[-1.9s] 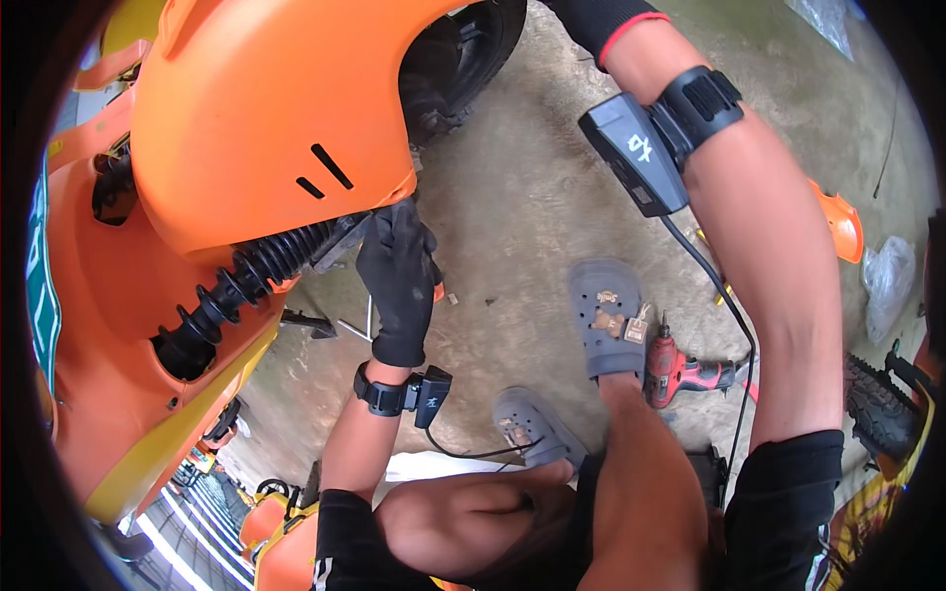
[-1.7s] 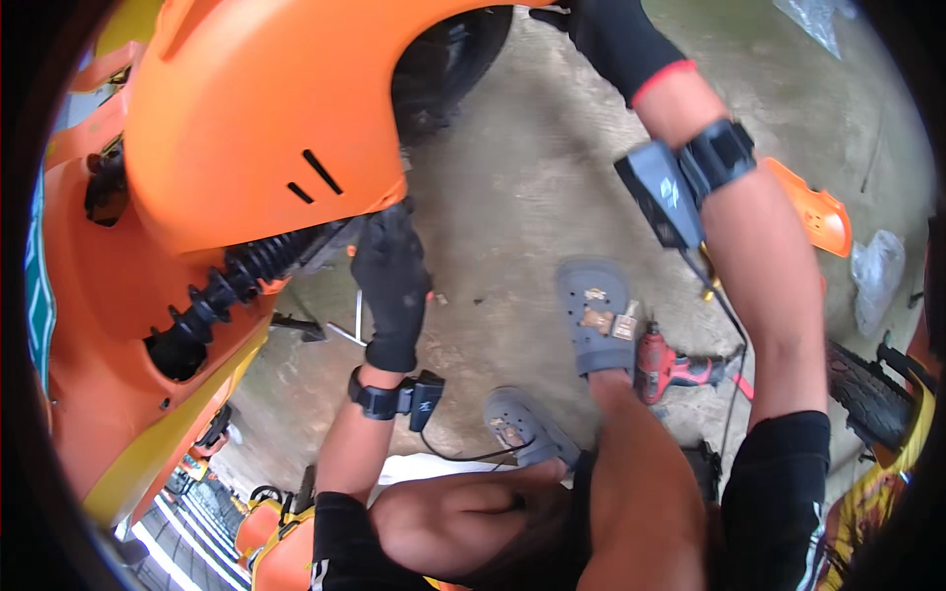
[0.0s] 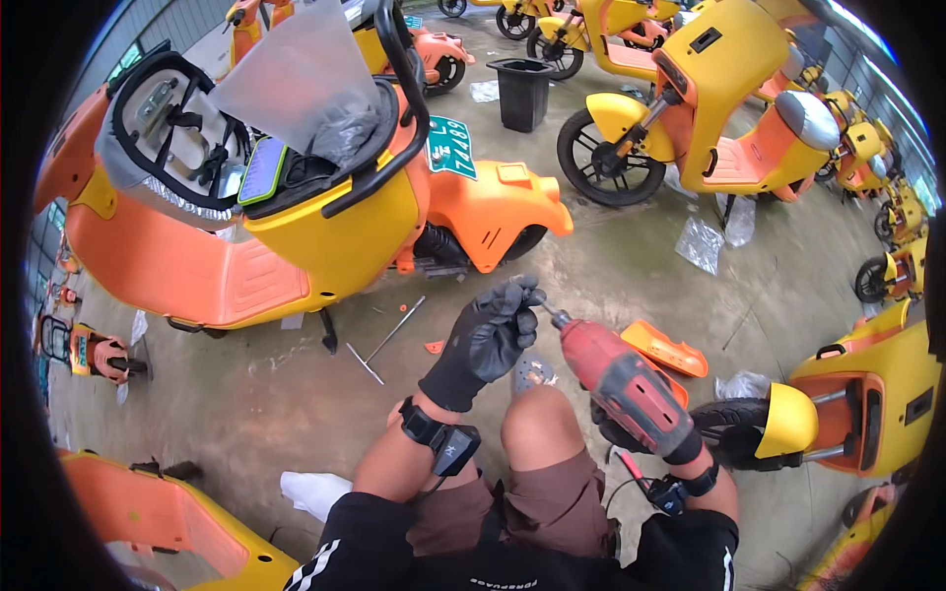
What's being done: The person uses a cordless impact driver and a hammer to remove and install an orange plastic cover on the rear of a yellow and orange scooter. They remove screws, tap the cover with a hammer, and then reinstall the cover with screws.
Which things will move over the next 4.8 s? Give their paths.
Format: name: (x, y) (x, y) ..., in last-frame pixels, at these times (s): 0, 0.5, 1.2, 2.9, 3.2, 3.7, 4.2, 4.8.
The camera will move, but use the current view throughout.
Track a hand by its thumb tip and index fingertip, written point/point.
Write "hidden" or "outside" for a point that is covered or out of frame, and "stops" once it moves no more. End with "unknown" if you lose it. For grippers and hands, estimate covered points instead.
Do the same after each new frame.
red cordless impact driver: (624, 384) (618, 385) (612, 377) (456, 336) (448, 347) (435, 351) (449, 341) (450, 340)
orange plastic rear fender cover: (492, 210) (492, 210) (492, 210) (511, 201) (506, 199) (500, 195) (496, 189) (485, 192)
left hand: (505, 292)/(529, 278) (520, 297)/(543, 294) (534, 309)/(548, 307) (463, 262)/(457, 273) (453, 252)/(454, 273) (451, 255)/(447, 275) (441, 239)/(460, 255) (446, 257)/(442, 254)
right hand: (615, 402)/(605, 383) (592, 427)/(583, 392) (591, 414)/(588, 383) (480, 341)/(485, 320) (474, 352)/(480, 328) (464, 352)/(470, 336) (478, 332)/(479, 318) (478, 332)/(481, 321)

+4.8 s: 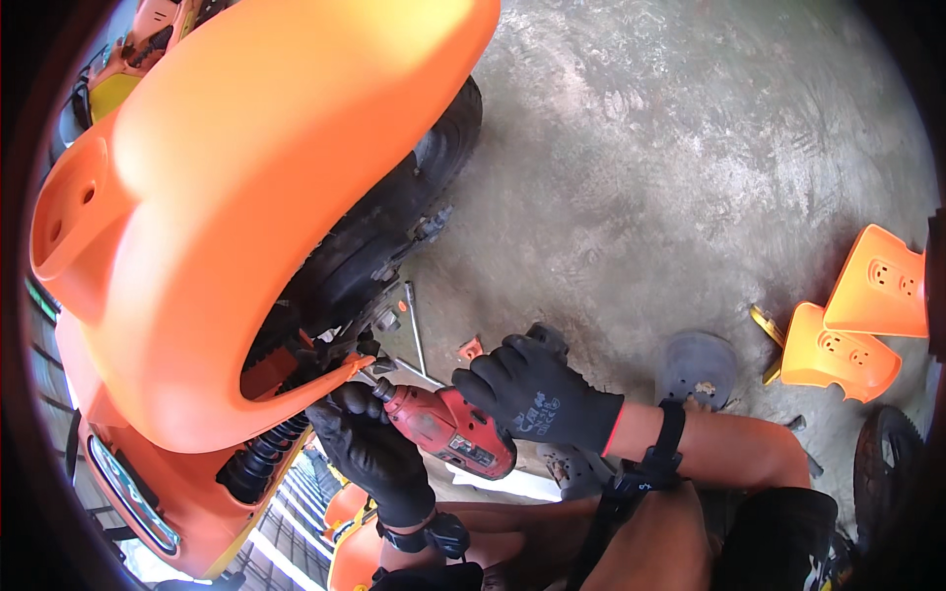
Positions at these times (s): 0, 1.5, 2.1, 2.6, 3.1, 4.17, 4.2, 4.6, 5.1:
red cordless impact driver: (449, 428) (456, 446) (456, 436) (464, 437) (458, 439) (469, 487) (473, 493) (440, 506) (417, 502)
orange plastic rear fender cover: (207, 236) (180, 229) (166, 238) (158, 263) (203, 225) (318, 253) (323, 253) (299, 249) (290, 251)
left hand: (313, 409)/(312, 371) (334, 392)/(354, 405) (338, 387)/(351, 390) (332, 381)/(347, 387) (349, 388)/(344, 368) (354, 424)/(344, 409) (351, 425)/(342, 410) (369, 436)/(360, 422) (368, 426)/(362, 414)
right hand: (481, 398)/(475, 376) (485, 439)/(457, 395) (489, 422)/(476, 390) (490, 432)/(474, 398) (482, 408)/(471, 386) (480, 443)/(477, 426) (479, 443)/(475, 426) (456, 491)/(449, 470) (433, 493)/(414, 481)

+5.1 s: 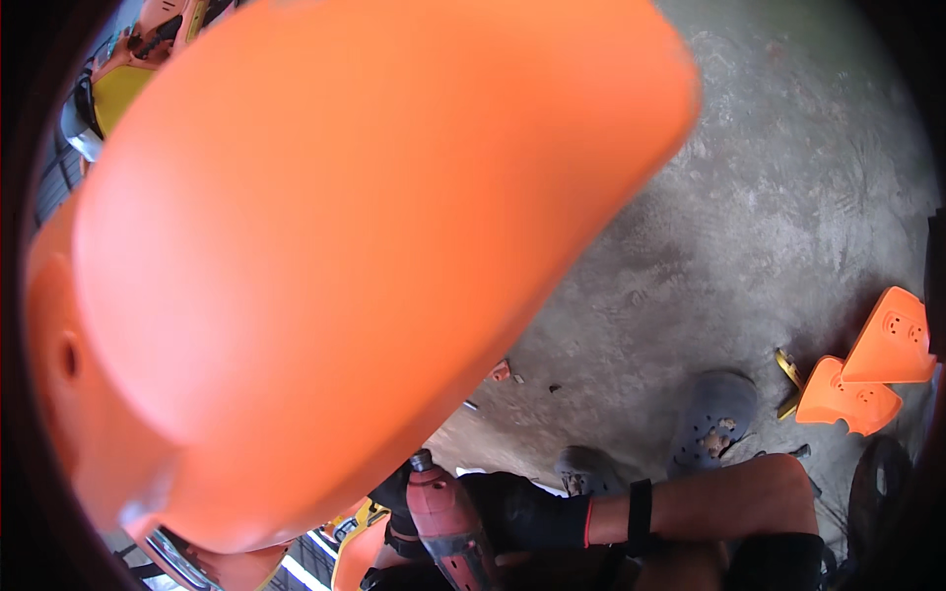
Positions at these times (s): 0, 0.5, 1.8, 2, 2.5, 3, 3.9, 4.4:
red cordless impact driver: (448, 526) (486, 561) (452, 530) (454, 531) (451, 526) (465, 517) (591, 387) (587, 411)
orange plastic rear fender cover: (310, 266) (348, 290) (345, 285) (350, 288) (334, 282) (303, 220) (296, 235) (269, 239)
left hand: (394, 447)/(386, 434) (390, 449)/(386, 439) (384, 444)/(387, 441) (382, 444)/(385, 441) (375, 446)/(381, 446) (405, 469)/(413, 471) (581, 397)/(574, 379) (581, 395)/(579, 381)
right hand: (464, 518)/(444, 506) (465, 523)/(462, 495) (474, 527)/(468, 474) (461, 507)/(434, 418) (438, 456)/(416, 381) (428, 440)/(414, 409) (447, 366)/(447, 355) (600, 404)/(581, 372)

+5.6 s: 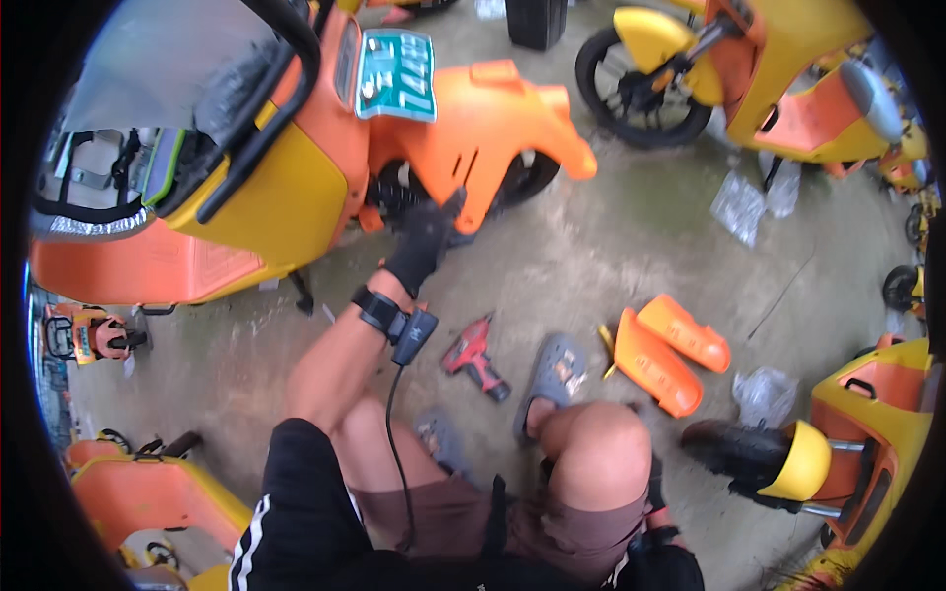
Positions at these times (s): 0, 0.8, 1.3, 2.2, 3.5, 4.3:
red-handled claw hammer: hidden (506, 220) (476, 233) (462, 226) (473, 241) (513, 224)
orange plastic rear fender cover: (480, 133) (454, 120) (442, 124) (437, 108) (441, 108) (445, 118)
left hand: (466, 202)/(465, 208) (413, 211)/(415, 223) (412, 208)/(412, 226) stops
right hand: (631, 450)/(631, 440) (499, 239)/(499, 255) (468, 230)/(470, 249) (458, 246)/(466, 242) (483, 277)/(469, 261) (510, 249)/(508, 256)

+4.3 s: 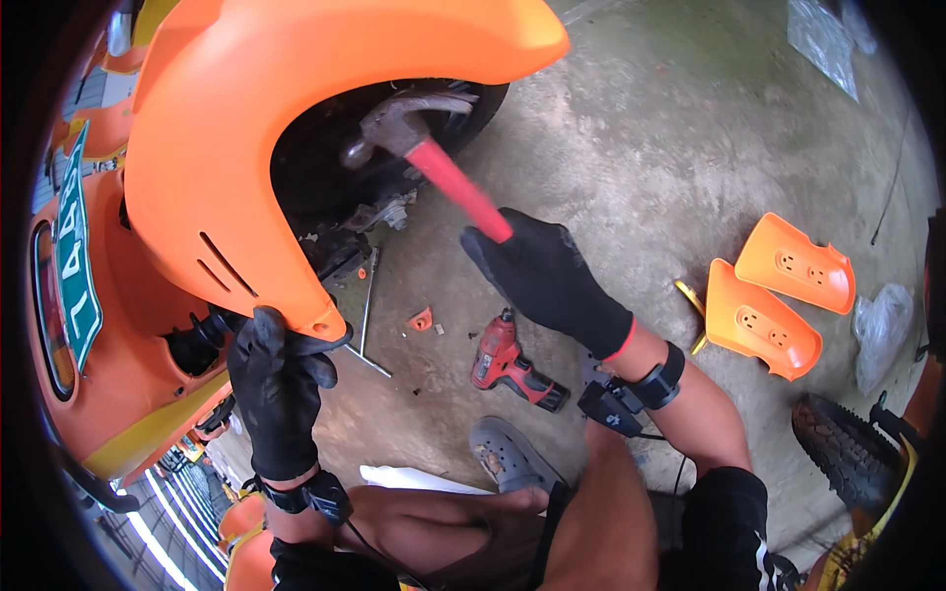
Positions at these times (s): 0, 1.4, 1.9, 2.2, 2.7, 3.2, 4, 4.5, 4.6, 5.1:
red-handled claw hammer: (461, 192) (478, 160) (477, 191) (473, 243) (435, 245) (450, 239) (406, 229) (406, 250) (411, 253) (394, 260)
orange plastic rear fender cover: (236, 126) (211, 142) (212, 137) (218, 133) (224, 126) (224, 126) (226, 125) (237, 119) (239, 112) (266, 118)
left hand: (255, 308)/(291, 300) (245, 323)/(281, 309) (236, 322)/(272, 314) (244, 319)/(279, 311) (249, 314)/(283, 304) (252, 309)/(290, 296) (252, 312)/(284, 296) (258, 304)/(291, 290) (259, 304)/(293, 290) (280, 300)/(306, 287)
right hand: (470, 246)/(478, 249) (492, 193)/(527, 203) (497, 213)/(521, 216) (493, 280)/(502, 266) (456, 281)/(461, 259) (462, 278)/(476, 268) (408, 240)/(414, 291) (398, 265)/(397, 296) (401, 269)/(392, 301) (378, 278)/(378, 312)

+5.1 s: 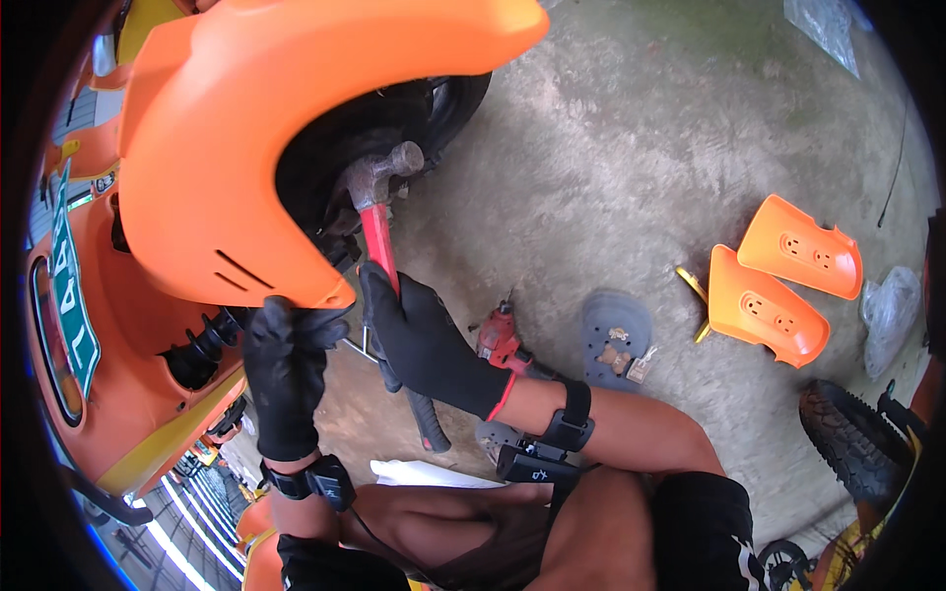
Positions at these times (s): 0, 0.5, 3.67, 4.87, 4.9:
red-handled claw hammer: (383, 260) (391, 293) (609, 214) (444, 94) (442, 97)
orange plastic rear fender cover: (236, 133) (262, 158) (262, 158) (274, 171) (273, 174)
left hand: (273, 307)/(297, 292) (403, 360)/(440, 371) (458, 295)/(476, 294) (427, 282)/(374, 206) (425, 279)/(368, 210)
right hand: (367, 279)/(371, 313) (406, 259)/(409, 248) (581, 234)/(581, 235) (557, 209)/(555, 191) (552, 207)/(550, 188)

